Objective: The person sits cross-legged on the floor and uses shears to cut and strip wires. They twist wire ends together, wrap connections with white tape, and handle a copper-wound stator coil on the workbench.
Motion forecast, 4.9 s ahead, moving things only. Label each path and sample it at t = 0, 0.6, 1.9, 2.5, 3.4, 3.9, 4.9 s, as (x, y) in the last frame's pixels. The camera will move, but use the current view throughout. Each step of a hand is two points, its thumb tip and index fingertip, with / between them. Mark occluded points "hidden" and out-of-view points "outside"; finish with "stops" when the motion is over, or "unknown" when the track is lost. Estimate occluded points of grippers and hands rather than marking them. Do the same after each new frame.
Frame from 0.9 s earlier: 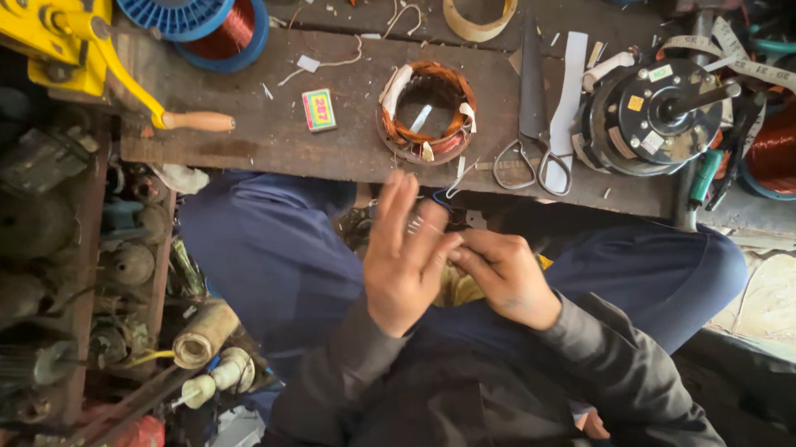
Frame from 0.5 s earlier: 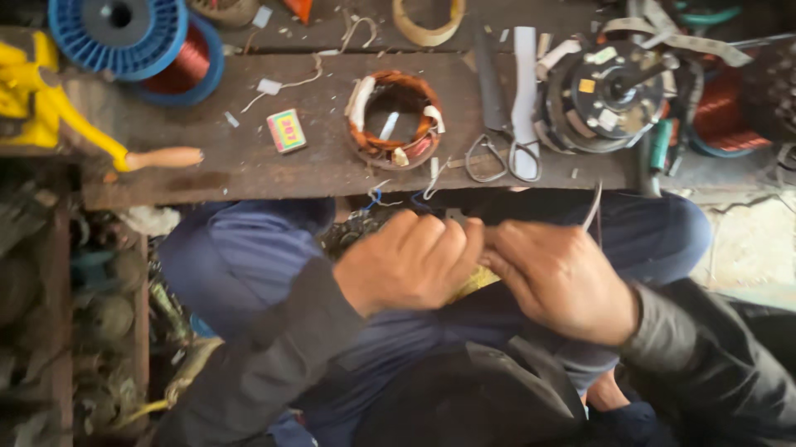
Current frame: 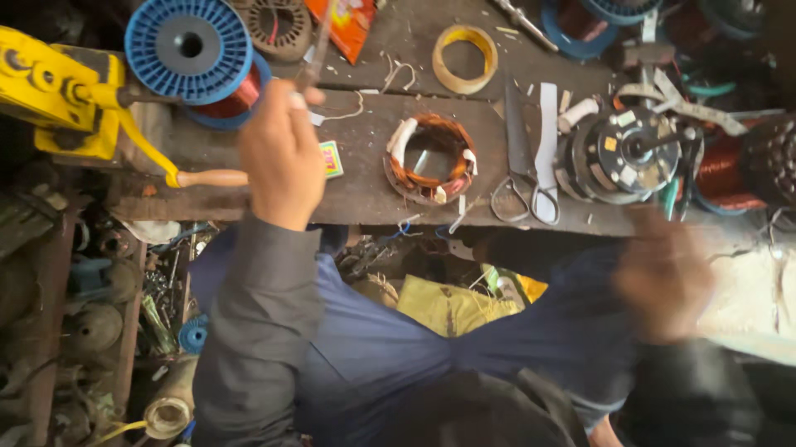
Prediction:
large metal shears: (517, 155) (565, 157) (424, 131) (540, 42) (520, 78) (489, 85) (489, 85)
bunch of thin insulating sleeves: (313, 62) (392, 50) (391, 94) (357, 113) (339, 133) (366, 256) (376, 254)
blue lead wire: (405, 230) (405, 230) (405, 230) (405, 230) (405, 230) (405, 230) (424, 250)
left hand: (297, 97)/(305, 102) (353, 89)/(366, 81) (378, 109)/(377, 98) (354, 125)/(362, 103) (339, 140)/(351, 126) (368, 259)/(372, 237) (380, 250)/(379, 237)
right hand: (571, 241)/(581, 221) (546, 227)/(577, 189) (424, 223)/(415, 179) (521, 85)/(497, 83) (505, 156)/(538, 115) (466, 275)/(463, 264) (419, 295)/(416, 290)

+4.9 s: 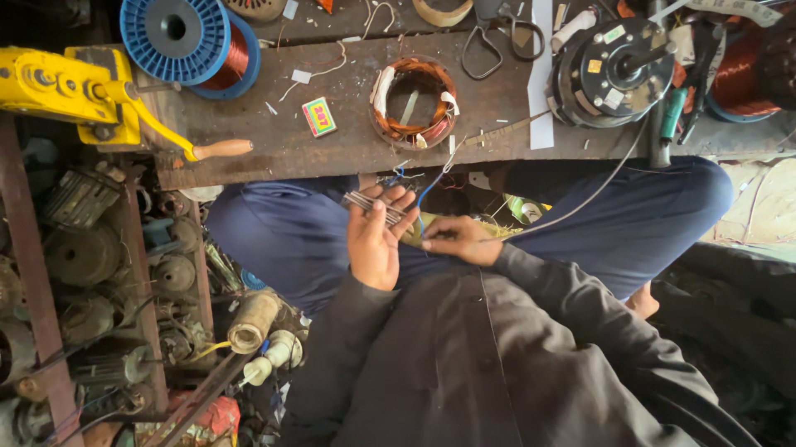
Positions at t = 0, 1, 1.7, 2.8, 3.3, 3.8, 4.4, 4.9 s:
bunch of thin insulating sleeves: (377, 209) (365, 209) (364, 203) (376, 193) (377, 187) (353, 237) (343, 271) (338, 241)
blue lead wire: (423, 201) (438, 174) (437, 178) (425, 165) (412, 169) (434, 187) (394, 221) hidden
white lead wire: (449, 159) (449, 159) (449, 159) (449, 159) (449, 159) (449, 159) (449, 159) (441, 141)
left hand: (380, 204)/(379, 192) (372, 205)/(357, 197) (375, 199)/(360, 193) (397, 188)/(380, 186) (403, 182)/(390, 169) (364, 234)/(360, 220) (355, 264)/(349, 238) (347, 241)/(363, 231)
right hand: (428, 244)/(426, 239) (421, 196)/(416, 191) (407, 203)/(404, 191) (428, 177)/(426, 178) (427, 180)/(426, 178) (427, 207)/(417, 205) (452, 160)/(435, 167) (444, 140)/(447, 136)

